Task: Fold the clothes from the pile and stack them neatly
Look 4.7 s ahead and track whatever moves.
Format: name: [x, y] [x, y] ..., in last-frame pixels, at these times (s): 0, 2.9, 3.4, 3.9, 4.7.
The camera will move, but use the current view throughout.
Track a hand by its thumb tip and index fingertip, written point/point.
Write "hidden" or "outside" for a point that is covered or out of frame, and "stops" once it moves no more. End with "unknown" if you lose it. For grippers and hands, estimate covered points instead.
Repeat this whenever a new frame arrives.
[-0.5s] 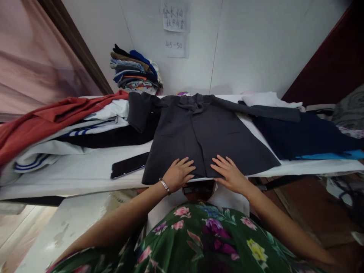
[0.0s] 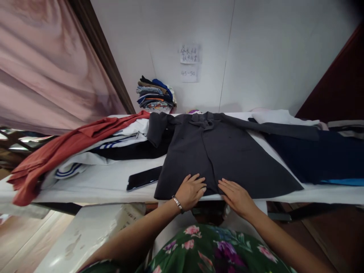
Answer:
dark gray blazer: [213, 154] [212, 153] [210, 151] [207, 148] [197, 144]
left hand: [204, 189]/[208, 187] [151, 126]/[146, 120] unknown

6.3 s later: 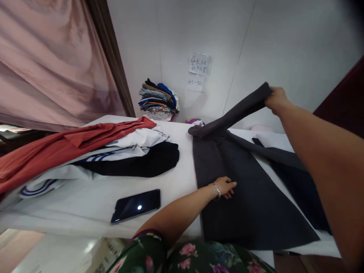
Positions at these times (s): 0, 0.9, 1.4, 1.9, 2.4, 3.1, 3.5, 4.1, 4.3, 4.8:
dark gray blazer: [236, 178] [233, 171] [229, 170] [228, 168] [227, 173] [228, 169] [230, 173] [231, 178] [233, 179] [230, 180]
left hand: [237, 184]/[234, 181] [194, 128]/[201, 132] [200, 131]/[204, 135] unknown
right hand: [263, 91]/[258, 98] [245, 193]/[233, 179] [225, 217]/[225, 212] [205, 174]/[205, 165] unknown

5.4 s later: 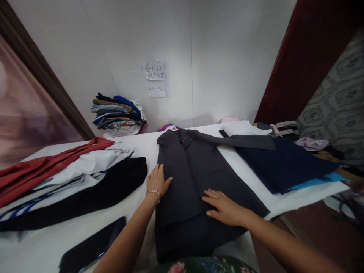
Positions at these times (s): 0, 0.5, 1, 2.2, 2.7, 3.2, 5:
dark gray blazer: [193, 180] [195, 176] [196, 177] [207, 183] [200, 183] [188, 182] [184, 179]
left hand: [170, 177]/[164, 165] [188, 184]/[183, 173] [188, 185]/[184, 173] [212, 129]/[213, 128] [189, 88]/[190, 90] [149, 94]/[153, 96] unknown
right hand: [209, 216]/[201, 199] [255, 150]/[254, 140] [261, 137]/[259, 135] [247, 186]/[245, 180] [234, 197]/[226, 177] [190, 224]/[179, 205] [190, 141]/[190, 140]

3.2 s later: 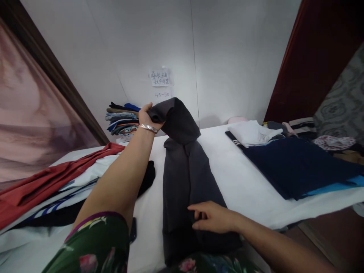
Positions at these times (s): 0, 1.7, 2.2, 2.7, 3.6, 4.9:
dark gray blazer: [192, 186] [191, 182] [190, 180] [187, 181] [187, 186] [180, 194]
right hand: [195, 228]/[185, 208] [195, 144]/[196, 143] [188, 150]/[189, 147] [193, 165]/[192, 161] [210, 199]/[208, 194] [217, 154]/[219, 154]

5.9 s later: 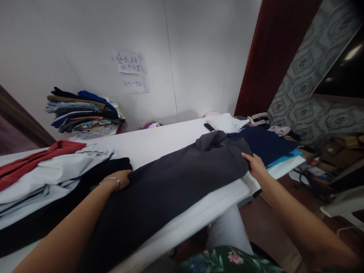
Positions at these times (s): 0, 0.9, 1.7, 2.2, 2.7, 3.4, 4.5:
right hand: [240, 154]/[241, 151] [242, 151]/[244, 146] [233, 165]/[232, 158] [222, 147]/[225, 150] [215, 153]/[218, 154] [223, 153]/[220, 152] [217, 174]/[212, 165]

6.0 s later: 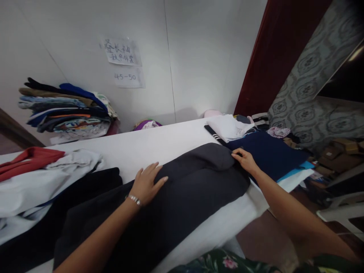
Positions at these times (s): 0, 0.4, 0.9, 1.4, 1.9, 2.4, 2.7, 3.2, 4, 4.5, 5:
dark gray blazer: [171, 196] [170, 198] [171, 199] [178, 199] [176, 199] [173, 198] [172, 198] [171, 200] [166, 199] [169, 198] [164, 201]
left hand: [165, 178]/[163, 168] [186, 160]/[181, 153] [205, 173]/[206, 172] [195, 169]/[193, 165] [206, 164]/[200, 161] [196, 158]/[188, 159] [185, 165]/[178, 167] [182, 170]/[175, 167] [181, 172]/[176, 168] [179, 172]/[173, 168] [177, 169]/[170, 163]
right hand: [232, 154]/[233, 155] [231, 156]/[233, 156] [229, 163]/[222, 152] [224, 171]/[221, 164] [222, 170]/[220, 158] [217, 155]/[215, 148] [219, 158]/[217, 151] [219, 159]/[218, 151] [209, 158]/[211, 151] [204, 162]/[204, 155] [205, 161]/[205, 155]

